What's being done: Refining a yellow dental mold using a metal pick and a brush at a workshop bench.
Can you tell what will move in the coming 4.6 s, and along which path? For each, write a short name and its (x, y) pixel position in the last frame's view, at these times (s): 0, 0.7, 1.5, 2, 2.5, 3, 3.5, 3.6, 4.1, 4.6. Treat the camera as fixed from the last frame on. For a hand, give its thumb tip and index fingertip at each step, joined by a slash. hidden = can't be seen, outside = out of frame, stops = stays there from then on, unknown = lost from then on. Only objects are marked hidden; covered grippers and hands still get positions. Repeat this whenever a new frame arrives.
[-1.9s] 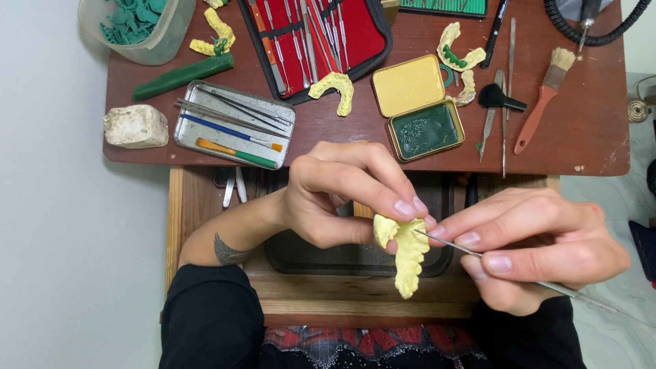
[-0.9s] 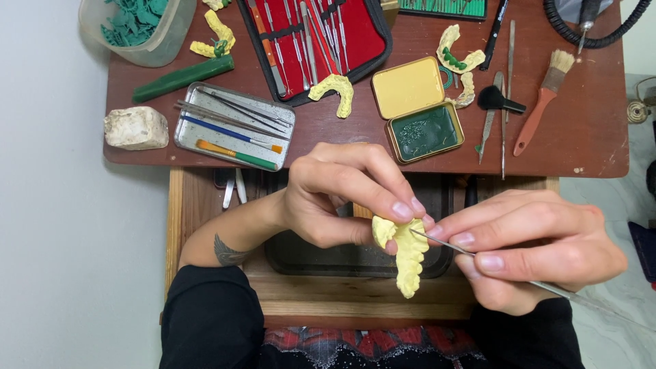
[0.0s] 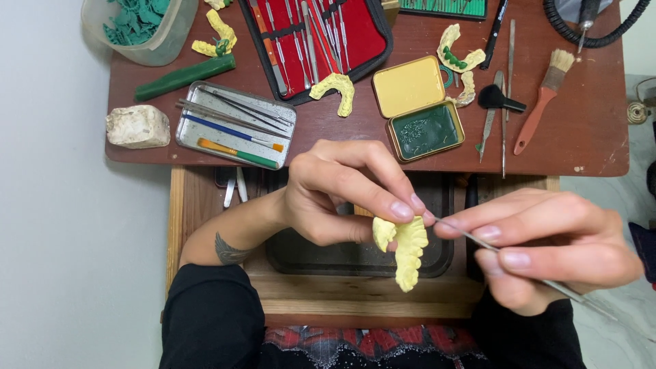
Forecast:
yellow dental mold: (408, 244) (389, 175) (396, 174) (389, 204) (400, 223) (401, 245) (408, 238) (407, 238) (410, 257) (405, 264)
metal dental pick: (539, 278) (568, 83) (591, 149) (510, 250) (573, 219) (568, 116) (522, 89) (558, 91) (536, 273) (521, 289)
black soft-bristled brush: (500, 100) (501, 100) (469, 155) (423, 201) (479, 178) (501, 78) (482, 71) (482, 77) stops
left hand: (398, 244)/(406, 213) (386, 165)/(401, 142) (392, 167)/(399, 143) (389, 183)/(403, 158) (378, 219)/(386, 190) (368, 260)/(363, 229) (374, 259)/(367, 229) (375, 260)/(370, 229) (376, 257)/(380, 229) (380, 262)/(379, 224)
right hand: (491, 255)/(511, 262) (511, 95)/(544, 78) (470, 180)/(564, 166) (414, 209)/(492, 237) (457, 186)/(550, 210) (506, 77)/(570, 95) (488, 59)/(537, 63) (524, 10)/(551, 49) (474, 260)/(507, 252) (458, 270)/(481, 275)

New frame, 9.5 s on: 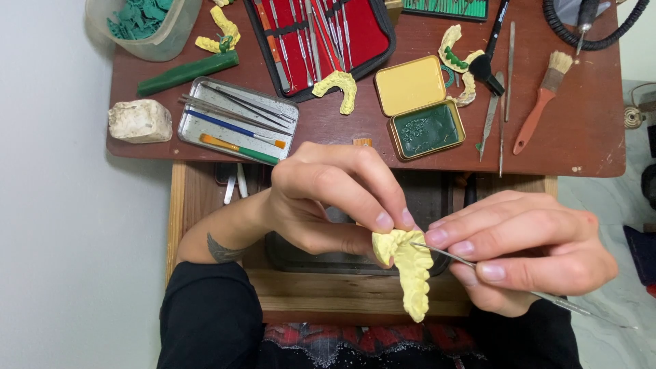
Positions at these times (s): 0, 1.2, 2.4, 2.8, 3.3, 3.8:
yellow dental mold: (409, 262) (402, 238) (367, 177) (367, 167) (374, 178) (392, 200)
metal dental pick: (523, 288) (578, 250) (483, 211) (515, 201) (467, 201) (554, 77)
black soft-bristled brush: (487, 75) (487, 75) (394, 174) (421, 158) (413, 160) (500, 75)
left hand: (386, 258)/(388, 226) (383, 229)/(388, 197) (362, 163)/(375, 141) (357, 164)/(368, 138) (367, 178)/(375, 158) (375, 209)/(374, 193)
right hand: (460, 264)/(481, 272) (521, 213)/(521, 215) (404, 186)/(462, 181) (436, 168)/(506, 176) (417, 164)/(444, 169) (513, 82)/(566, 68)

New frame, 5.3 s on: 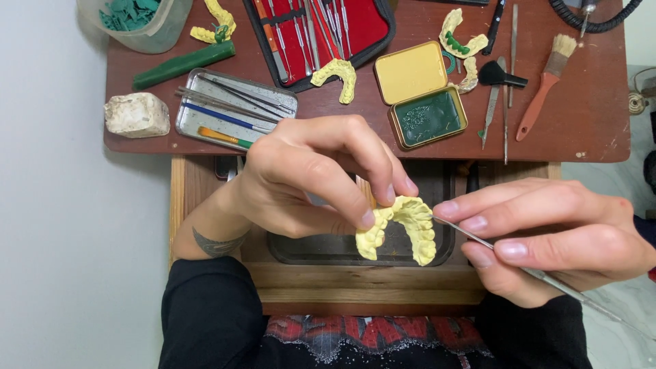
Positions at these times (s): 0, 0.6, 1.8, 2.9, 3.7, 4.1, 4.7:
yellow dental mold: (407, 217) (413, 232) (413, 251) (403, 240) stops
metal dental pick: (538, 274) (543, 284) (543, 290) (539, 292) (530, 278) stops
left hand: (365, 223)/(372, 223) (372, 241)/(372, 234) (390, 245)/(400, 222) (396, 221)/(430, 181) (395, 222)/(428, 183) stops
right hand: (467, 248)/(509, 251) (474, 262)/(517, 266) (475, 272)/(516, 274) (454, 268)/(492, 274) (462, 265)/(491, 265) (457, 268)/(491, 268) (454, 266)/(488, 266)

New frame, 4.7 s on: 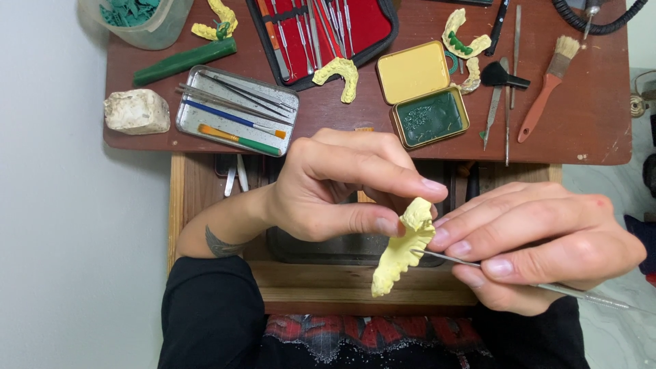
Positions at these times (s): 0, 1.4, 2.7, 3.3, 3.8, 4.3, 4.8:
metal dental pick: (533, 283) (533, 284) (532, 285) (532, 281) (532, 285) (532, 287) (534, 301)

